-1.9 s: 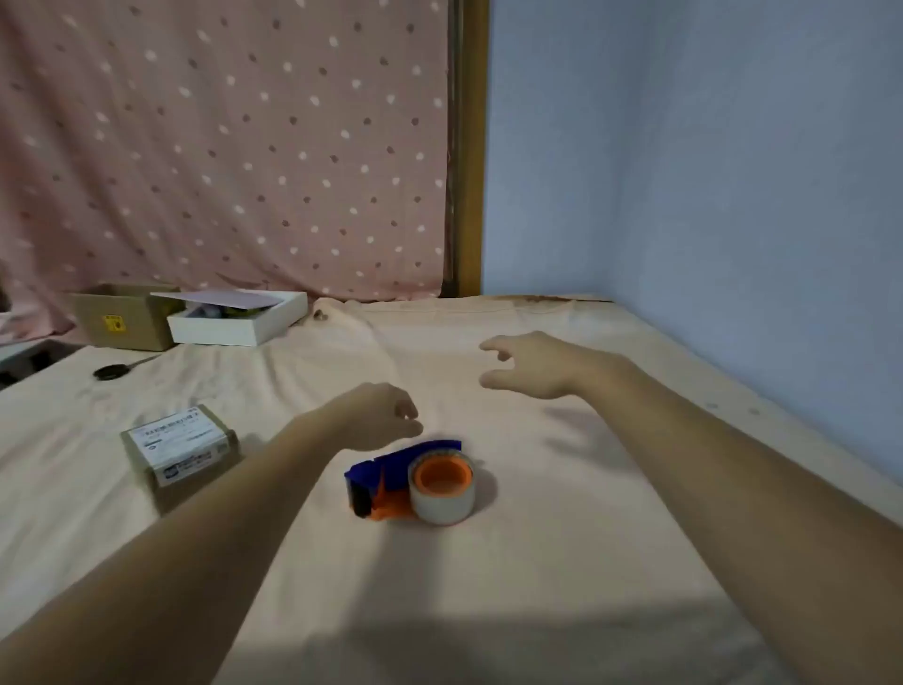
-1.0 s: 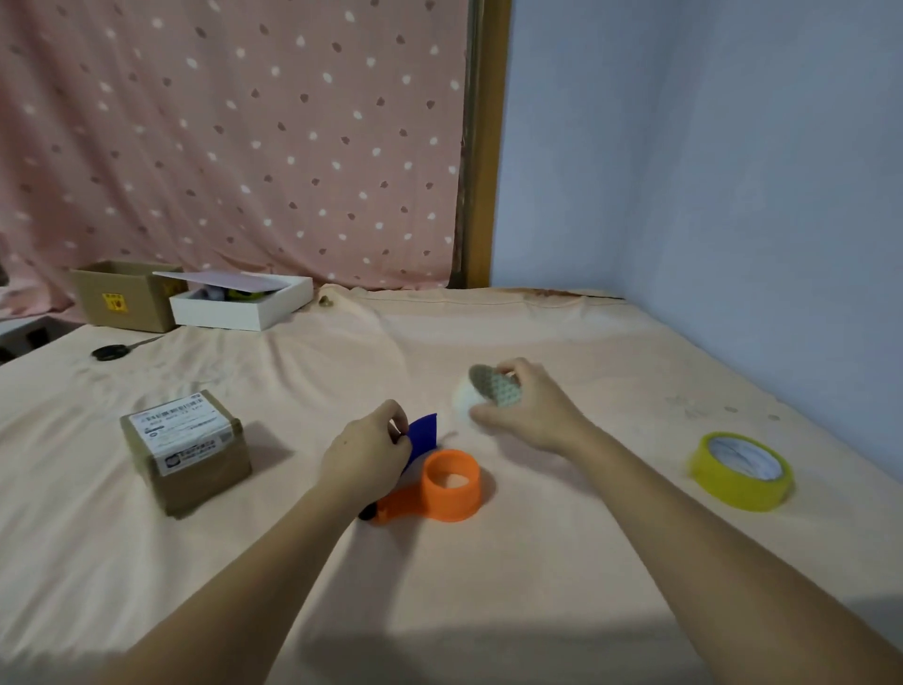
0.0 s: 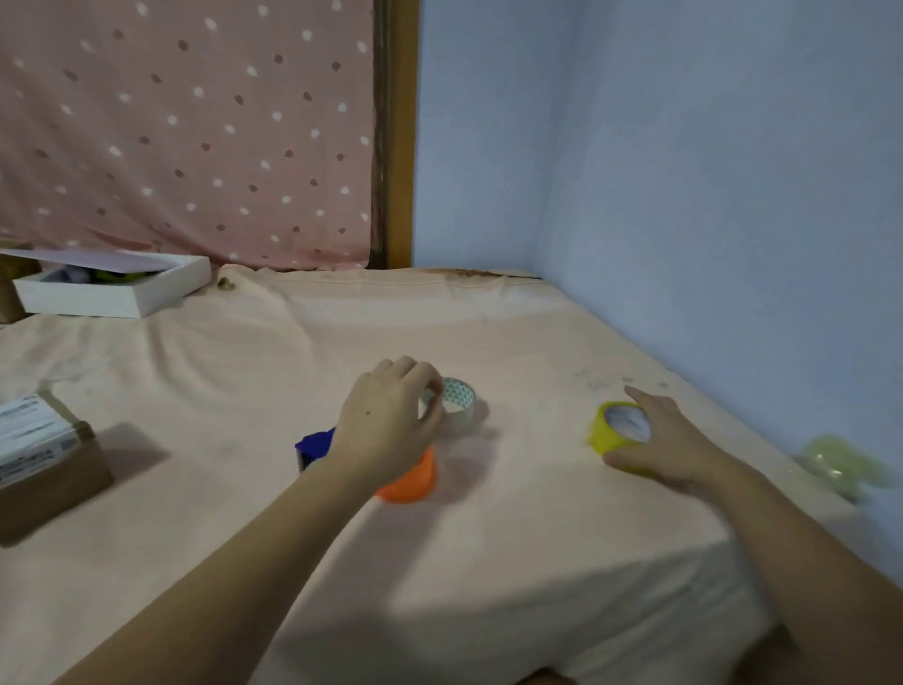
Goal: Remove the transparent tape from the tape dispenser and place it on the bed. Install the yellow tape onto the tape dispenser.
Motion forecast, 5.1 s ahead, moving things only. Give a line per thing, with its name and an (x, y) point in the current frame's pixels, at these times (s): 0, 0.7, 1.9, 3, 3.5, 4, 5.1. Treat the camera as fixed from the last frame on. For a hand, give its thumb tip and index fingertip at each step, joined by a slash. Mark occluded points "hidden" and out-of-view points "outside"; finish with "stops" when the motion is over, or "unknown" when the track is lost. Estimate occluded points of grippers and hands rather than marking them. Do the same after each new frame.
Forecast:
blue and orange tape dispenser: (388, 480) (388, 480) (348, 453) (328, 454) (324, 452) (329, 450) (332, 451)
yellow tape roll: (622, 432) (648, 425) (386, 471) (356, 495) (348, 498) (358, 493) (366, 496)
left hand: (436, 395)/(435, 391) (582, 434)/(583, 435) (367, 490)/(350, 493) (293, 476)/(295, 456) (323, 477)/(299, 477) (319, 471)/(286, 470) (311, 477)/(299, 457)
right hand: (602, 468)/(623, 393) (611, 459)/(639, 440) (387, 509)/(408, 427) (344, 457)/(345, 465) (340, 455)/(348, 466) (336, 460)/(348, 461) (332, 466)/(360, 472)

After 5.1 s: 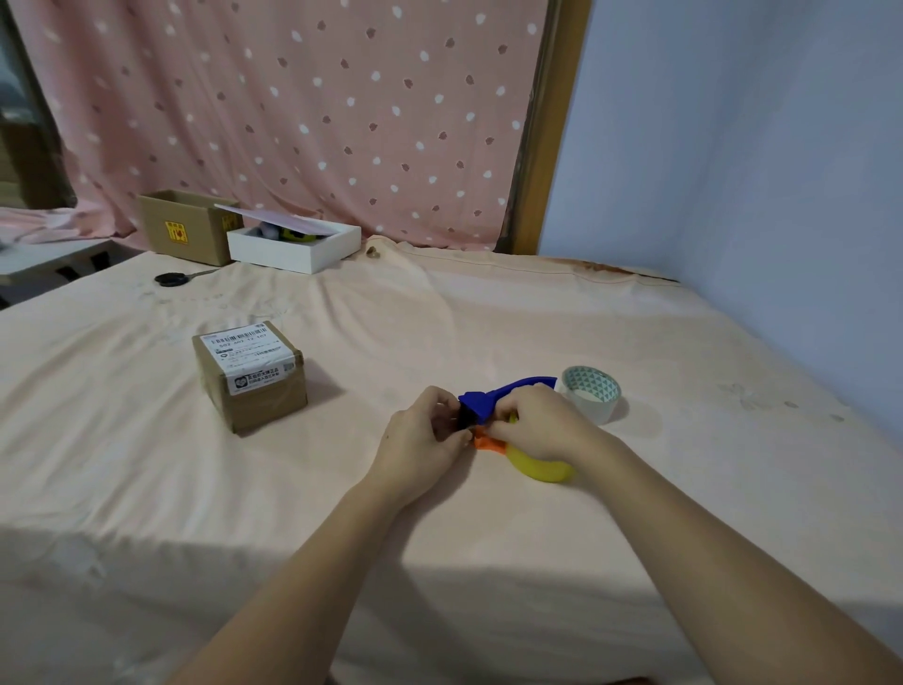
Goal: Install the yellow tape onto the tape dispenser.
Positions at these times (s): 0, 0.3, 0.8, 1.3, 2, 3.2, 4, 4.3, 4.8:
left hand: (464, 435)/(457, 415) (487, 443)/(458, 430) (470, 425)/(460, 434) (462, 429)/(464, 437) (486, 439)/(457, 427) (467, 435)/(460, 434) (470, 425)/(469, 436) (461, 415)/(467, 428) (456, 413)/(458, 428)

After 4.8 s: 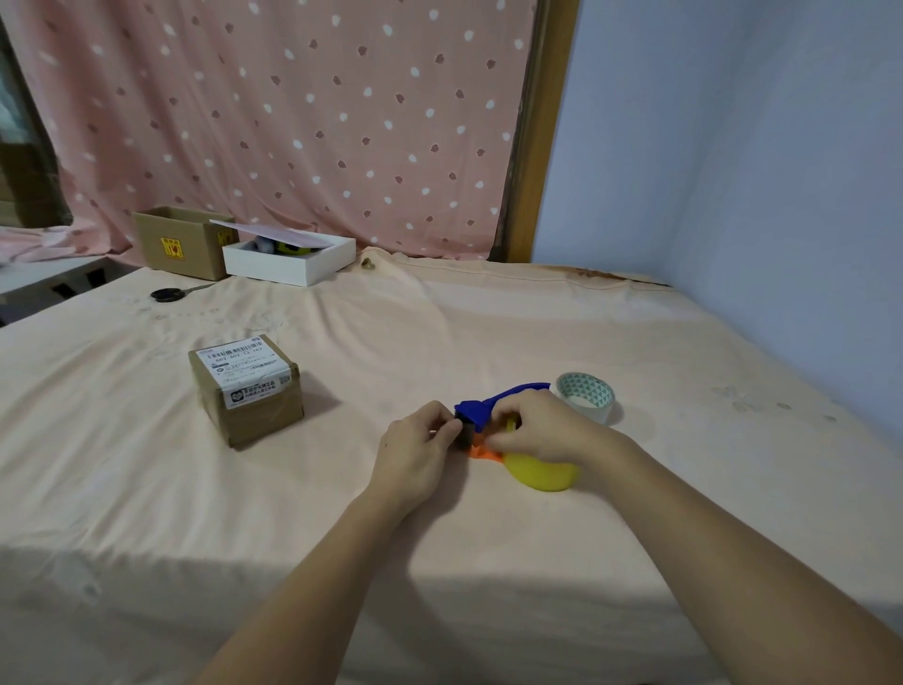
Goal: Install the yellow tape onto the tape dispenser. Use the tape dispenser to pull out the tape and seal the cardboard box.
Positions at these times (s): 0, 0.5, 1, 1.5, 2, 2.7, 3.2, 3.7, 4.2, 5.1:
blue and orange tape dispenser: (490, 422) (500, 418) (508, 402) (513, 417) (504, 429) (362, 320) (365, 318) (527, 341) (528, 328) (553, 348)
yellow tape roll: (540, 466) (534, 435) (535, 429) (540, 452) (536, 462) (393, 355) (386, 355) (543, 367) (554, 372) (581, 387)
small cardboard box with shipping label: (247, 390) (247, 390) (247, 390) (247, 390) (247, 390) (253, 391) (303, 406) (482, 437) (478, 400) (471, 450)
left hand: (451, 422)/(454, 437) (421, 402)/(426, 414) (411, 408)/(431, 414) (411, 419)/(424, 402) (415, 432)/(416, 425) (262, 319)/(245, 296) (279, 335)/(267, 320) (461, 351)/(449, 345) (450, 323)/(443, 319) (438, 333)/(425, 339)
right hand: (483, 445)/(493, 439) (539, 468)/(516, 380) (522, 466)/(528, 373) (546, 436)/(532, 399) (535, 445)/(514, 413) (393, 335)/(377, 280) (384, 332)/(389, 294) (527, 368)/(547, 312) (529, 356)/(562, 311) (559, 375)/(558, 312)

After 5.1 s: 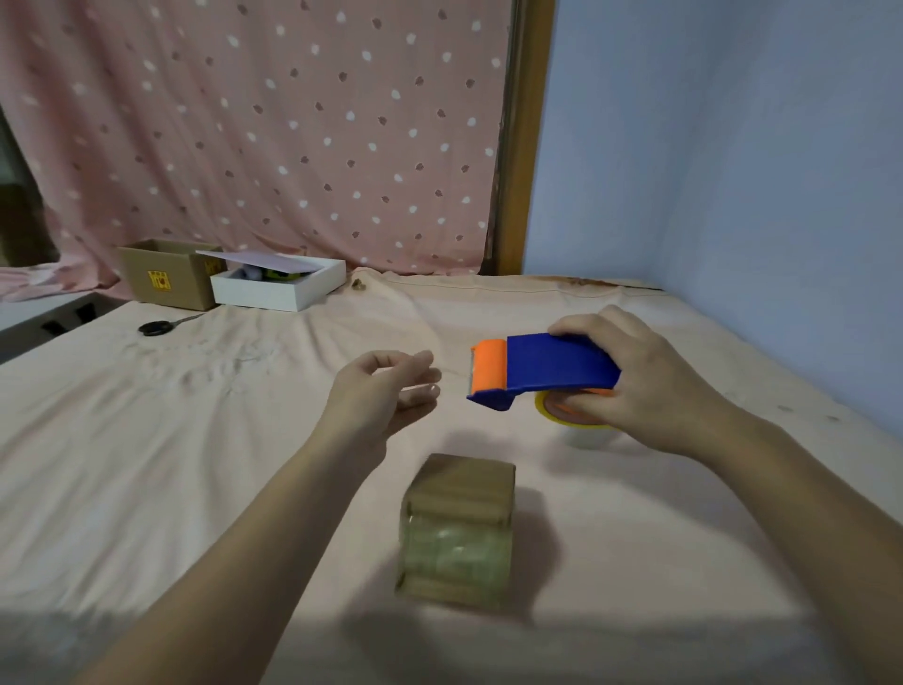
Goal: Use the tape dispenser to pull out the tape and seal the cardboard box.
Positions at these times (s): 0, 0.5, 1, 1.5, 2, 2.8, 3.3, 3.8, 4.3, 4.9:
blue and orange tape dispenser: (545, 369) (490, 373) (499, 346) (514, 350) (502, 345) (534, 353) (589, 385) (661, 464) (677, 471) (680, 471)
yellow tape roll: (576, 408) (494, 408) (506, 382) (502, 389) (506, 382) (554, 393) (617, 435) (719, 513) (737, 503) (733, 500)
small cardboard box with shipping label: (459, 531) (459, 531) (459, 531) (459, 531) (459, 531) (459, 531) (459, 531) (459, 531) (459, 531) (480, 472)
left hand: (428, 358)/(414, 365) (434, 412)/(429, 421) (419, 362)/(411, 366) (426, 360)/(418, 368) (403, 346)/(388, 343) (419, 313)/(394, 301) (466, 329)/(446, 316) (541, 386)/(532, 368) (595, 433)/(560, 438) (436, 513)/(459, 415)
right hand: (553, 397)/(548, 332) (489, 398)/(517, 351) (496, 366)/(524, 322) (499, 371)/(544, 340) (495, 371)/(522, 326) (534, 383)/(550, 317) (593, 412)/(610, 346) (681, 481)/(668, 460) (706, 486)/(699, 466) (495, 518)/(495, 417)

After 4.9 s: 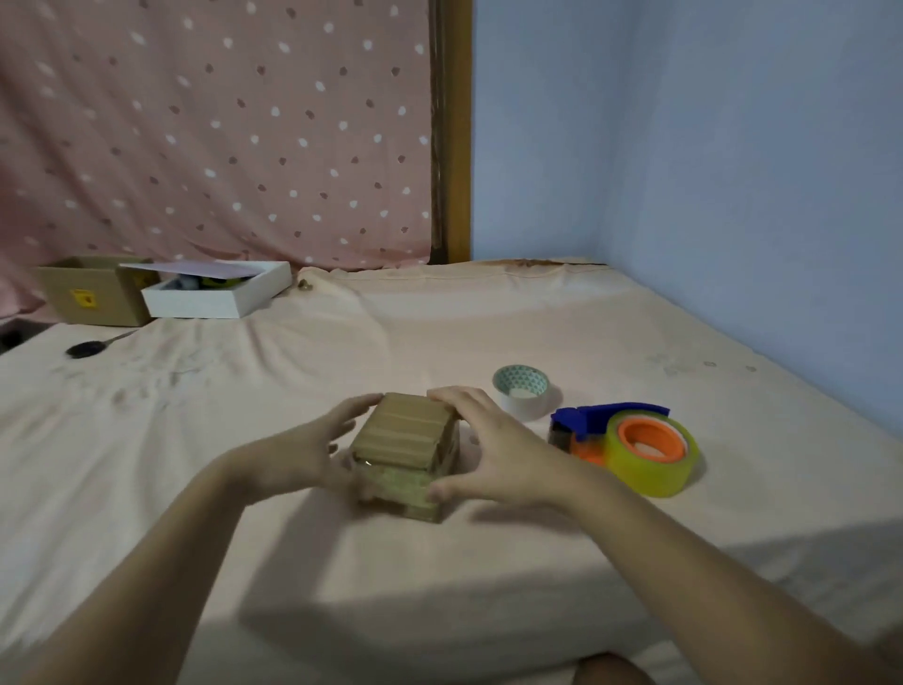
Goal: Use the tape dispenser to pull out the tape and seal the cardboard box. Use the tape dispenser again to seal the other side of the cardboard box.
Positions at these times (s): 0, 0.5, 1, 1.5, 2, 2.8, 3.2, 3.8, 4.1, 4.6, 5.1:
blue and orange tape dispenser: (604, 432) (604, 432) (604, 432) (624, 412) (507, 270) (403, 239) (441, 257) (449, 223) (441, 248) (414, 326) (415, 336)
yellow tape roll: (652, 452) (652, 452) (652, 452) (666, 433) (553, 292) (439, 265) (475, 286) (486, 259) (478, 277) (455, 346) (456, 353)
small cardboard box with shipping label: (406, 453) (406, 433) (412, 428) (412, 428) (412, 428) (388, 380) (421, 420) (414, 453) stops
left hand: (370, 498)/(393, 402) (384, 391)/(384, 415) (544, 419)/(520, 411) (528, 436)/(512, 436) (372, 280)/(379, 314) (344, 302)/(383, 321) (422, 457)/(406, 387) (376, 282)/(441, 334) (366, 331)/(371, 346) (354, 400)/(363, 414) (375, 420)/(360, 437)
right hand: (425, 496)/(425, 400) (419, 372)/(421, 409) (643, 401)/(655, 372) (662, 402)/(659, 397) (557, 260)/(559, 223) (458, 236)/(464, 191) (491, 250)/(501, 216) (499, 221)/(518, 181) (490, 240)/(502, 194) (469, 316)/(455, 281) (467, 322)/(456, 291)

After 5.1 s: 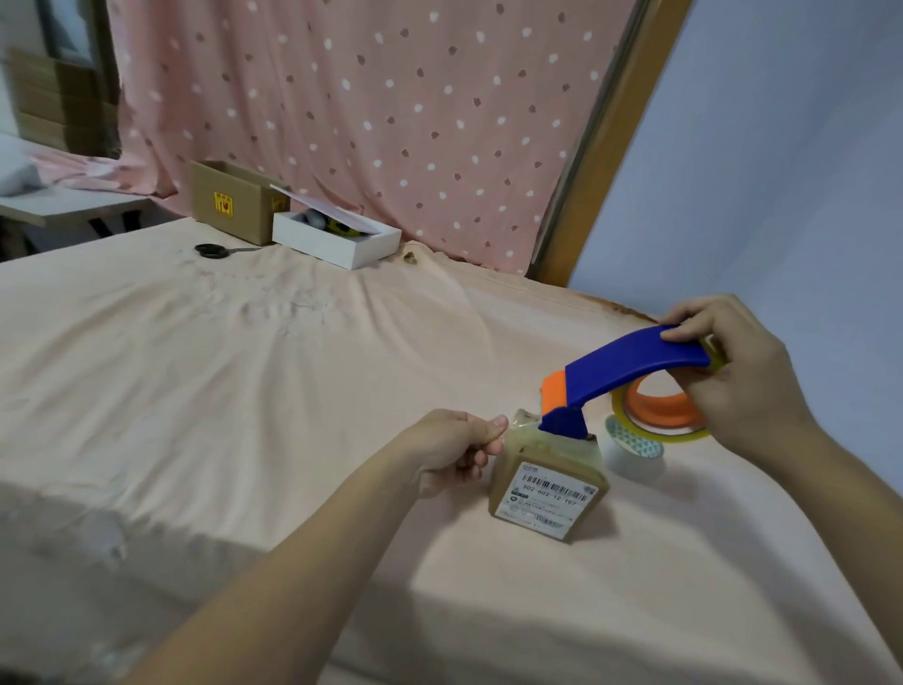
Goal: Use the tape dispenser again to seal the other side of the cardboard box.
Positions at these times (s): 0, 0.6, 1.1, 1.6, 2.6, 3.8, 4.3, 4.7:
blue and orange tape dispenser: (621, 369) (635, 378) (642, 386) (656, 408) (721, 453) (704, 471) (691, 474) (702, 509)
yellow tape roll: (663, 401) (679, 407) (686, 417) (708, 435) (769, 497) (754, 499) (734, 518) (745, 546)
small cardboard box with shipping label: (549, 479) (549, 479) (587, 494) (583, 492) (587, 489) (586, 488) (568, 476) (556, 468)
left hand: (507, 425)/(493, 437) (503, 473)/(500, 480) (599, 501)/(562, 424) (588, 490)/(576, 450) (593, 490)/(589, 452) (588, 491)/(585, 449) unknown
right hand: (655, 369)/(665, 337) (667, 380)/(671, 346) (664, 385)/(676, 347) (695, 397)/(657, 371) (757, 473)/(732, 424) (727, 480)/(676, 446) (711, 504)/(696, 476) (736, 449)/(728, 419)

